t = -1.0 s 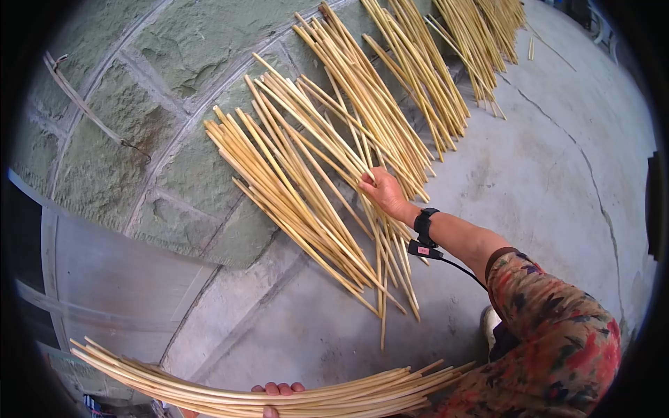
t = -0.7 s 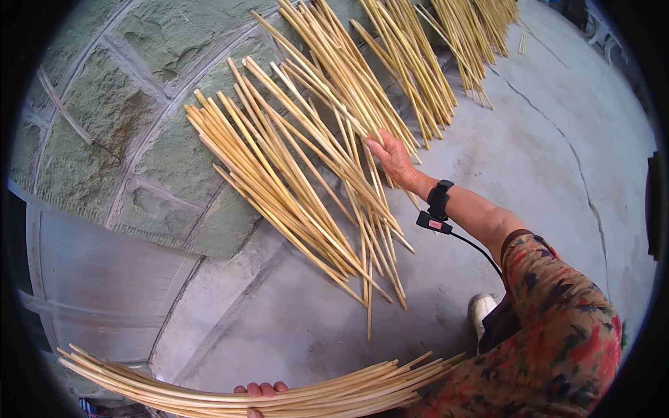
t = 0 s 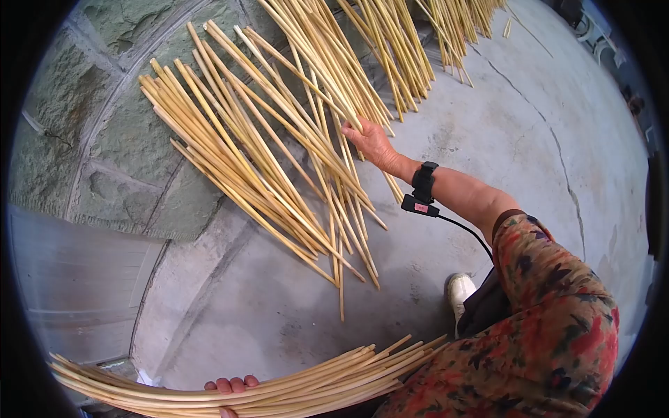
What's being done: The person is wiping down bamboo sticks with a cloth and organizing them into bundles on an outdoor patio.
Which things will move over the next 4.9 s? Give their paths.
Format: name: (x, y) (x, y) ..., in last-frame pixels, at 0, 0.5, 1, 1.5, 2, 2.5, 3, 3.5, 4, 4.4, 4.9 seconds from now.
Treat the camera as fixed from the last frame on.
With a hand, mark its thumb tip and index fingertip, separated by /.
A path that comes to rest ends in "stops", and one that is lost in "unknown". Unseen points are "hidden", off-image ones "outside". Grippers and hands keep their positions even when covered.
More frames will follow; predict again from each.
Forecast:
large bundle of bamboo sticks: (238, 401) (239, 393) (268, 381) (271, 377) (267, 374) (259, 376) (252, 383) (248, 386) (242, 389) (249, 398) (259, 395)
small bunch of bamboo sticks: (343, 110) (358, 78) (342, 65) (336, 75) (329, 78) (325, 78) (327, 71) (320, 125) (326, 101) (336, 131) (451, 221)
single pale bamboo stick: hidden hidden hidden hidden hidden hidden hidden (341, 99) (462, 213) stops
left hand: (221, 401)/(218, 390) (222, 409)/(211, 391) (223, 410)/(216, 389) (218, 402)/(215, 384) (219, 400)/(216, 376) (224, 399)/(217, 375) (223, 402)/(221, 382) (222, 407)/(224, 382) (233, 400)/(225, 377) (253, 412)/(223, 388) (229, 408)/(227, 385)
right hand: (344, 128)/(347, 129) (359, 96)/(358, 96) (344, 84)/(344, 87) (339, 96)/(342, 91) (338, 100)/(347, 95) (336, 103)/(342, 98) (346, 101)/(344, 94) (352, 130)/(350, 123) (353, 117)/(354, 106) (376, 131)/(377, 125) (467, 214)/(462, 214)

